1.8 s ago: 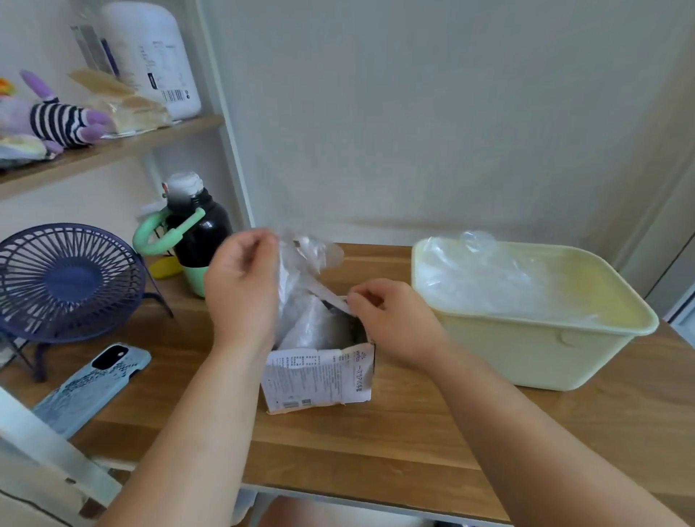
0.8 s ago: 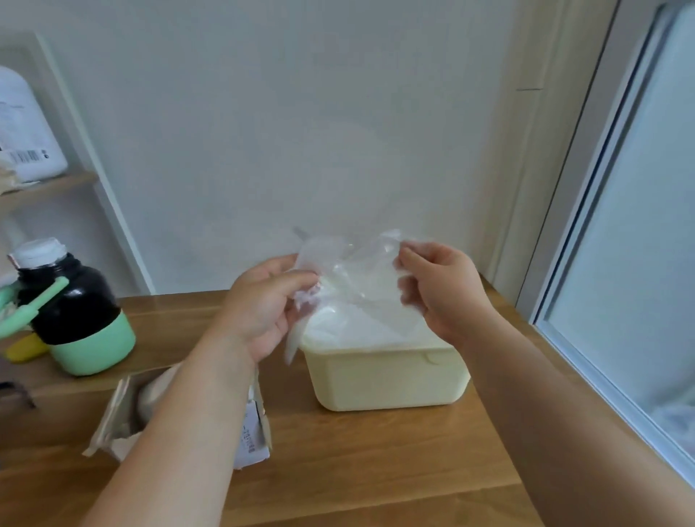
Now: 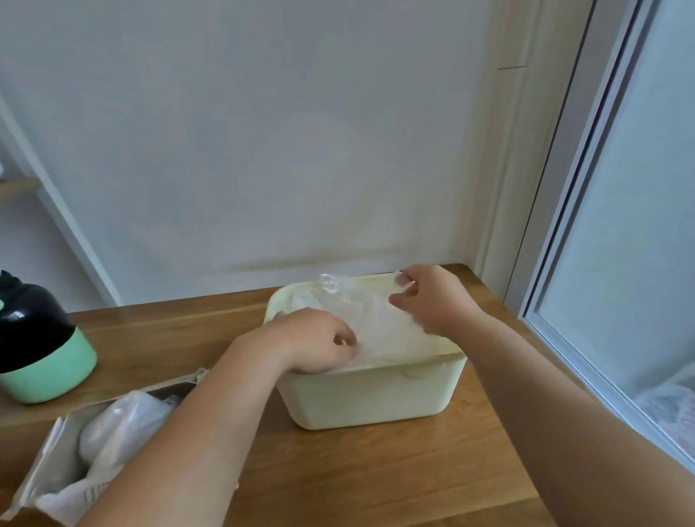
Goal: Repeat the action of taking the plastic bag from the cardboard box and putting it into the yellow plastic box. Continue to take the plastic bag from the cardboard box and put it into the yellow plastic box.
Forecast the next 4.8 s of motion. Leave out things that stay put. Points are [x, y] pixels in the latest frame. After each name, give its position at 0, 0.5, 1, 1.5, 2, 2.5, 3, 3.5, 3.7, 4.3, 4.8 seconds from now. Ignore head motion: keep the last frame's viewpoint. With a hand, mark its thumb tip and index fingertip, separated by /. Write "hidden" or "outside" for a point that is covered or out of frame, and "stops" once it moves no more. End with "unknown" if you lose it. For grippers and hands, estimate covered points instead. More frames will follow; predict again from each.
clear thin plastic bag: [369, 321] [379, 327] [371, 331] [352, 325] [352, 325] [352, 325] [352, 325] [352, 325] [352, 325] hidden hidden
clear thin plastic bag: hidden hidden hidden hidden hidden hidden [87, 449] [21, 430] outside [96, 351] [295, 352]
left hand: [358, 339]/[364, 348] [366, 313]/[381, 283] [376, 355]/[366, 331] [340, 314]/[331, 296] [168, 391]/[183, 372] [134, 437]/[161, 417] [126, 390]/[142, 375] [50, 353]/[59, 339] [2, 337]/[30, 319] [86, 287]/[88, 283] [303, 301]/[288, 279]
right hand: [390, 291]/[394, 279] [398, 299]/[397, 274] [381, 353]/[374, 309] [390, 299]/[389, 260] [205, 365]/[202, 356] [207, 395]/[189, 372] [192, 398]/[181, 390] [147, 378]/[155, 422] [114, 404]/[151, 341] [237, 305]/[255, 267] [343, 265]/[357, 234]

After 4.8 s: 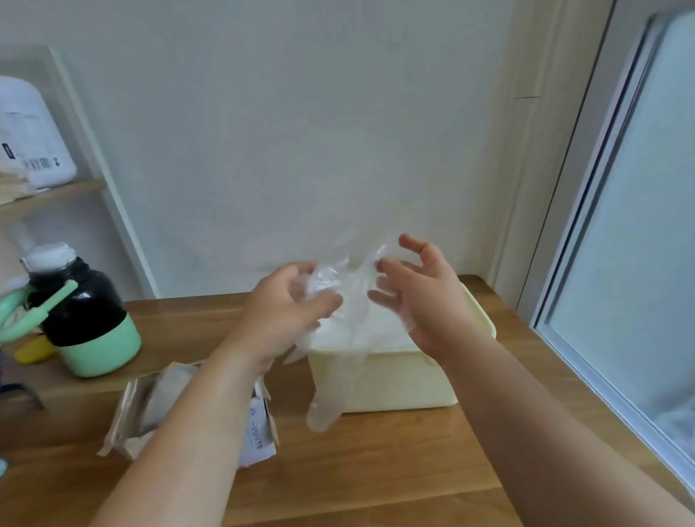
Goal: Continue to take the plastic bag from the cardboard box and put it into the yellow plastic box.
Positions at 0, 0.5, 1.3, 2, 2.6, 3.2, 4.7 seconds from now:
clear thin plastic bag: [345, 321] [356, 295] [389, 327] [335, 323] [335, 323] hidden hidden
clear thin plastic bag: hidden hidden hidden hidden [170, 392] [236, 326] [363, 283]
left hand: [343, 288]/[329, 270] [257, 236]/[229, 238] [366, 346]/[378, 319] [306, 313]/[299, 284] [197, 358]/[211, 360] [222, 279]/[246, 279] [309, 264]/[287, 252]
right hand: [378, 259]/[390, 235] [421, 254]/[435, 231] [401, 351]/[396, 322] [335, 306]/[336, 274] [230, 373]/[228, 344] [302, 295]/[298, 280] [414, 255]/[421, 272]

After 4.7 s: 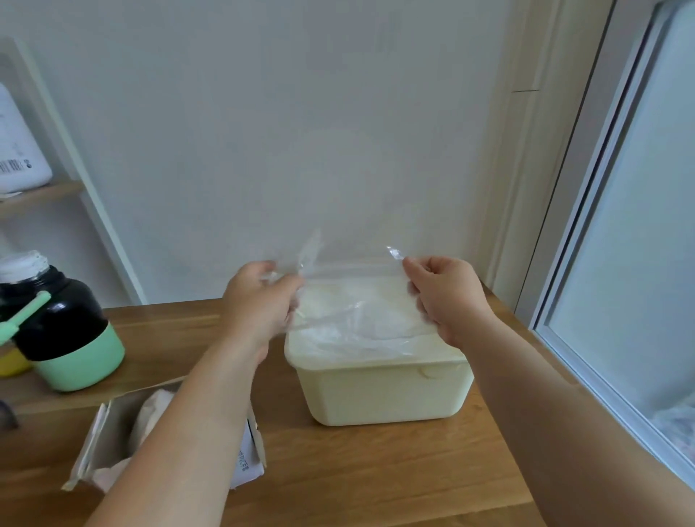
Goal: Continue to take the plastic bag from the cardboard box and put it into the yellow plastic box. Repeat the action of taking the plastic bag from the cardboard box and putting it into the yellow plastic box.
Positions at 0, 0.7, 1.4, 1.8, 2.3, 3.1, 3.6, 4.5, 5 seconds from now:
clear thin plastic bag: [350, 299] [375, 329] [307, 358] [307, 358] [307, 358] [307, 358] hidden hidden hidden
clear thin plastic bag: hidden hidden hidden hidden [205, 411] [204, 332] [314, 305] [335, 352] [341, 319]
left hand: [296, 272]/[274, 258] [357, 351]/[363, 326] [282, 315]/[291, 314] [208, 417]/[210, 407] [203, 390]/[214, 402] [141, 294]/[170, 288] [258, 280]/[270, 278] [342, 298]/[335, 273] [280, 242]/[257, 208]
right hand: [408, 261]/[416, 280] [382, 333]/[379, 303] [328, 304]/[327, 291] [232, 394]/[223, 371] [232, 392]/[223, 373] [241, 319]/[238, 333] [348, 293]/[349, 288] [352, 290]/[348, 287] [395, 282]/[397, 281]

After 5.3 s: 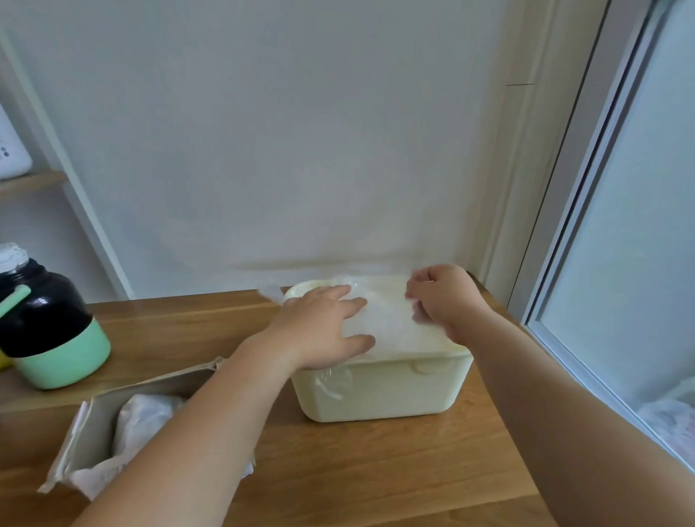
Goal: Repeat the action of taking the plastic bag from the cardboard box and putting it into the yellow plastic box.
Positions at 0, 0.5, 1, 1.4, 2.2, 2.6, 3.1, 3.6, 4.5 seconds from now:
clear thin plastic bag: [375, 321] [373, 324] [375, 334] [378, 326] [319, 348] stops
clear thin plastic bag: hidden hidden hidden hidden hidden hidden [144, 396] [109, 359] [183, 371]
left hand: [377, 333]/[369, 290] [384, 348]/[370, 305] [343, 365]/[356, 340] [368, 349]/[357, 322] [183, 424]/[203, 403] [159, 420]/[179, 419] [140, 354]/[149, 349] [75, 317]/[102, 296] [210, 356]/[220, 368]
right hand: [411, 286]/[408, 287] [373, 329]/[373, 299] [386, 359]/[385, 310] [389, 346]/[395, 305] [224, 385]/[210, 363] [223, 386]/[210, 371] [225, 388]/[208, 380] [144, 361]/[208, 315] [234, 360]/[259, 269]

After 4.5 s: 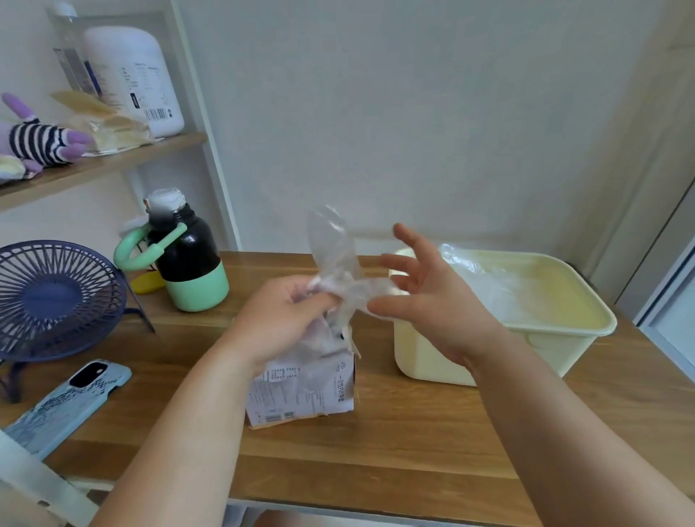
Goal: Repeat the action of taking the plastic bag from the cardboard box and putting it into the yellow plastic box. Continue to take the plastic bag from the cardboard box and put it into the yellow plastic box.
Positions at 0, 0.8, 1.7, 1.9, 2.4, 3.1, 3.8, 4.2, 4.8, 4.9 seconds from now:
clear thin plastic bag: [331, 299] [360, 288] [493, 286] [488, 294] [486, 305] [474, 298] [476, 286] stops
left hand: [344, 293]/[350, 305] [332, 259]/[344, 263] [473, 317]/[470, 279] [476, 322]/[469, 281] [464, 327]/[469, 301] [443, 309]/[454, 313] [447, 278]/[450, 282] [322, 310]/[335, 296] [289, 340]/[298, 349] [300, 339]/[303, 352]
right hand: [366, 299]/[389, 224] [408, 282]/[397, 270] [537, 273]/[546, 260] [499, 275]/[500, 245] [499, 325]/[494, 297] [485, 286]/[459, 266] [508, 251]/[475, 239] [407, 273]/[385, 262] [343, 336]/[328, 313] [343, 335]/[330, 313]

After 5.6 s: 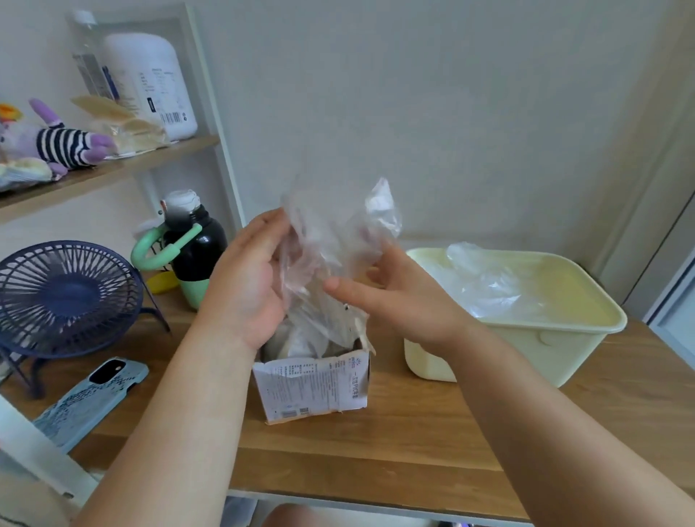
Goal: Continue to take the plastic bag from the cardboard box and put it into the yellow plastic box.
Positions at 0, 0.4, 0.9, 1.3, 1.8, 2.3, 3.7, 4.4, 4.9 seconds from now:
clear thin plastic bag: [331, 255] [392, 287] [380, 270] [378, 227] [447, 271] [458, 288] [474, 291] stops
left hand: [289, 213]/[306, 215] [414, 273]/[382, 245] [339, 242]/[350, 258] [339, 224]/[357, 212] [364, 254]/[312, 233] [388, 230]/[385, 206] [458, 260]/[447, 248] [306, 344]/[312, 346] [322, 323]/[320, 341]
right hand: [318, 281]/[337, 237] [405, 261]/[413, 283] [449, 228]/[464, 248] [406, 237]/[423, 252] [498, 264]/[474, 222] [520, 280]/[495, 239] [503, 272]/[508, 251] [354, 326]/[338, 307] [355, 325]/[340, 308]

